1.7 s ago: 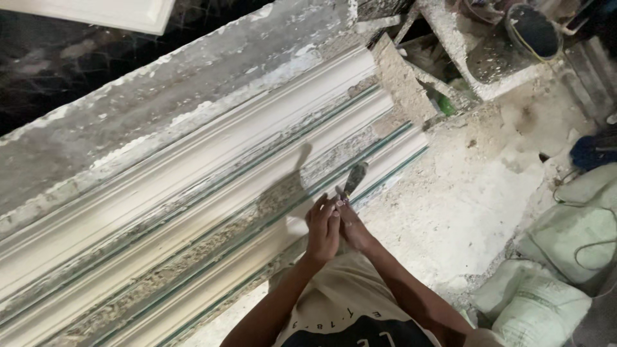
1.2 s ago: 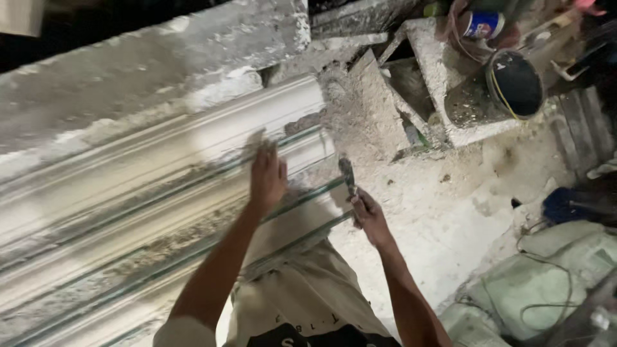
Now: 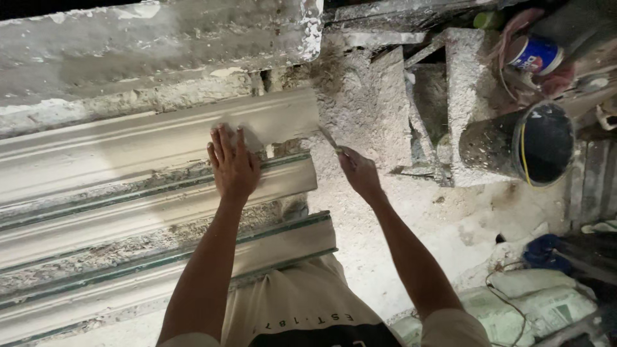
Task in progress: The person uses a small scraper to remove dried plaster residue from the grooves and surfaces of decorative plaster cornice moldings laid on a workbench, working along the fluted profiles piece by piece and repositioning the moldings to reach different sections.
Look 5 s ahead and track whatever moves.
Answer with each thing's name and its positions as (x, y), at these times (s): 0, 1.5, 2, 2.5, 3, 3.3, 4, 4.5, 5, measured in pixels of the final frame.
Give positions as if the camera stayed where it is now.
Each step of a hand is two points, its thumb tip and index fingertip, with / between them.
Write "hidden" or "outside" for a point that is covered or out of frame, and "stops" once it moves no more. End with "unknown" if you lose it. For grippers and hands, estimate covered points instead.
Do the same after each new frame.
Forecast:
small metal scraper: (333, 143) (329, 107) (346, 87) (327, 121) (334, 138) (357, 111) outside outside outside
left hand: (250, 152)/(239, 127) (250, 155)/(238, 129) (252, 153)/(239, 127) (254, 154)/(242, 128) (255, 145)/(241, 118) (252, 142)/(244, 122) outside outside outside
right hand: (344, 157)/(345, 148) (338, 113)/(338, 108) (347, 104)/(346, 97) (329, 122)/(329, 123) (337, 137)/(339, 142) (350, 127)/(350, 123) outside/(40, 329) outside outside

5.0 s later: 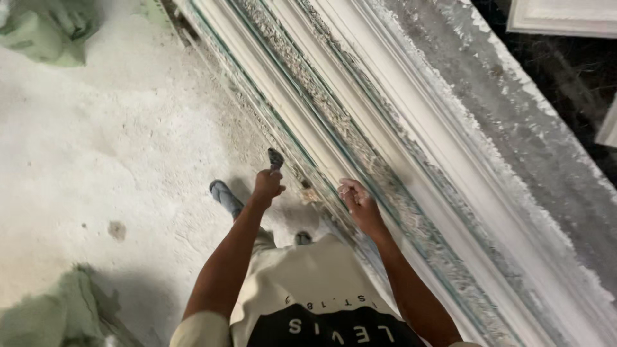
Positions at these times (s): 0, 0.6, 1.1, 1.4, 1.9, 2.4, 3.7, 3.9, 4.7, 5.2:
small metal scraper: (275, 164) (257, 130) (252, 13) outside outside outside outside outside outside (308, 38)
left hand: (287, 163)/(288, 166) (245, 138)/(256, 132) (251, 28)/(251, 12) outside outside outside outside outside outside (295, 36)/(303, 43)
right hand: (341, 186)/(337, 177) (309, 134)/(308, 132) (301, 29)/(305, 25) (306, 10)/(322, 2) (307, 35)/(321, 24) (306, 28)/(321, 16) (297, 96)/(315, 98) (296, 94)/(314, 99) (299, 107)/(320, 104) (302, 103)/(320, 102)

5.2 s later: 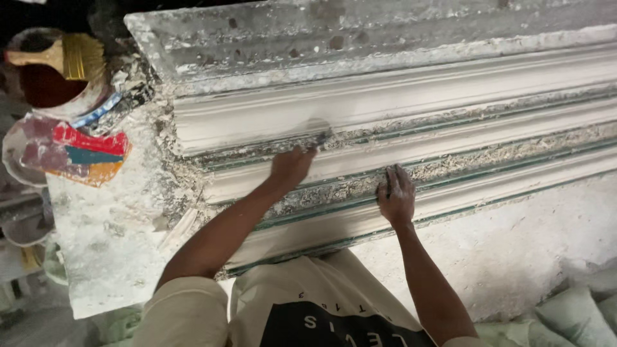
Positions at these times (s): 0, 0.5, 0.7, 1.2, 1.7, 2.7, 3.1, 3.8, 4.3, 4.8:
small metal scraper: (316, 142) (325, 138) (337, 139) (320, 141) (338, 140) (365, 131) (381, 127) (410, 122) (394, 125) (439, 116)
left hand: (310, 154)/(315, 148) (322, 149)/(320, 153) (334, 150)/(335, 150) (313, 156)/(314, 153) (330, 154)/(335, 151) (358, 148)/(362, 142) (374, 147)/(369, 145) (401, 141)/(397, 140) (388, 139)/(392, 129) (429, 131)/(433, 126)
right hand: (383, 182)/(390, 166) (380, 184)/(389, 166) (382, 183)/(388, 164) (379, 186)/(389, 168) (374, 189)/(386, 169) (413, 178)/(426, 159) (478, 164)/(487, 148) (472, 166)/(483, 149) (474, 166)/(484, 151) (479, 163)/(487, 147)

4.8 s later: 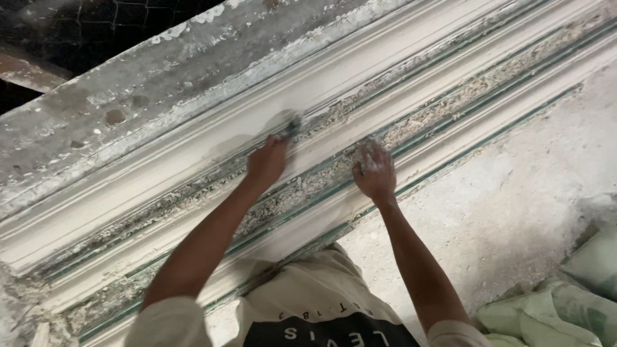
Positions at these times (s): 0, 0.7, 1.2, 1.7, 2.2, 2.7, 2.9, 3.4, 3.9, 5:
small metal scraper: (288, 130) (292, 130) (355, 93) (330, 106) (344, 100) (387, 79) (343, 106) (436, 51) (377, 86) (435, 54)
left hand: (281, 150)/(289, 141) (289, 149)/(289, 146) (349, 110)/(352, 109) (336, 126)/(337, 112) (341, 120)/(342, 117) (384, 98)/(383, 97) (338, 120)/(341, 112) (430, 69)/(432, 67) (371, 105)/(372, 100) (433, 67)/(434, 58)
right hand: (358, 161)/(359, 141) (360, 162)/(364, 142) (362, 163)/(361, 144) (441, 104)/(446, 83) (447, 103)/(448, 83) (454, 106)/(453, 85) (446, 107)/(449, 86) (455, 117)/(459, 89) (526, 59)/(531, 42) (517, 67)/(525, 47)

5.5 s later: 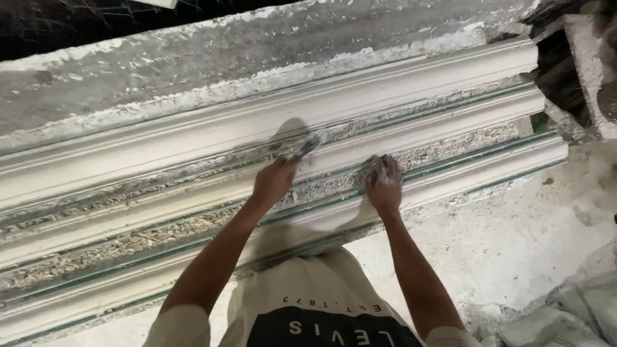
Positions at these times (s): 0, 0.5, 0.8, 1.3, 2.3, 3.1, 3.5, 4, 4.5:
small metal scraper: (304, 150) (275, 187) (278, 186) (289, 143) (344, 134) (334, 137) (391, 121) (393, 121) (400, 121)
left hand: (293, 169)/(301, 156) (271, 212)/(277, 199) (271, 209)/(274, 191) (277, 157)/(285, 146) (335, 147)/(338, 138) (328, 147)/(330, 140) (385, 131)/(388, 125) (384, 134)/(387, 128) (397, 132)/(401, 127)
right hand: (371, 172)/(377, 153) (344, 217)/(345, 201) (362, 211)/(365, 197) (441, 177)/(446, 164) (443, 165)/(449, 146) (448, 160)/(455, 143) stops

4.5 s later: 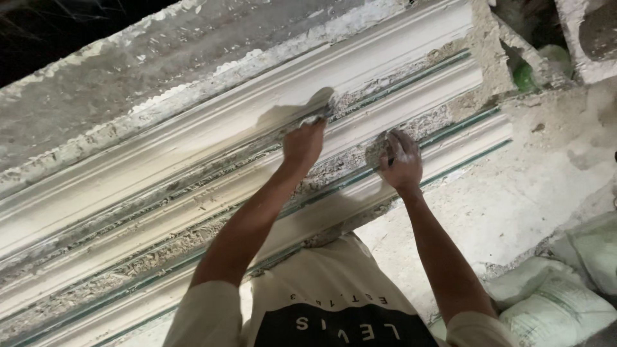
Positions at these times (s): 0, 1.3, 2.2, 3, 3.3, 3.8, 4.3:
small metal scraper: (321, 115) (323, 110) (353, 93) (343, 95) (362, 82) (379, 77) (406, 69)
left hand: (318, 129)/(324, 121) (320, 124)/(323, 119) (348, 106)/(349, 105) (339, 113)/(337, 113) (356, 99)/(349, 104) (381, 91)/(381, 85) (397, 87)/(394, 84)
right hand: (384, 153)/(389, 133) (382, 157)/(386, 142) (387, 159)/(387, 143) (408, 147)/(422, 123) (440, 113)/(451, 92) (439, 116)/(449, 96) (439, 118)/(451, 97)

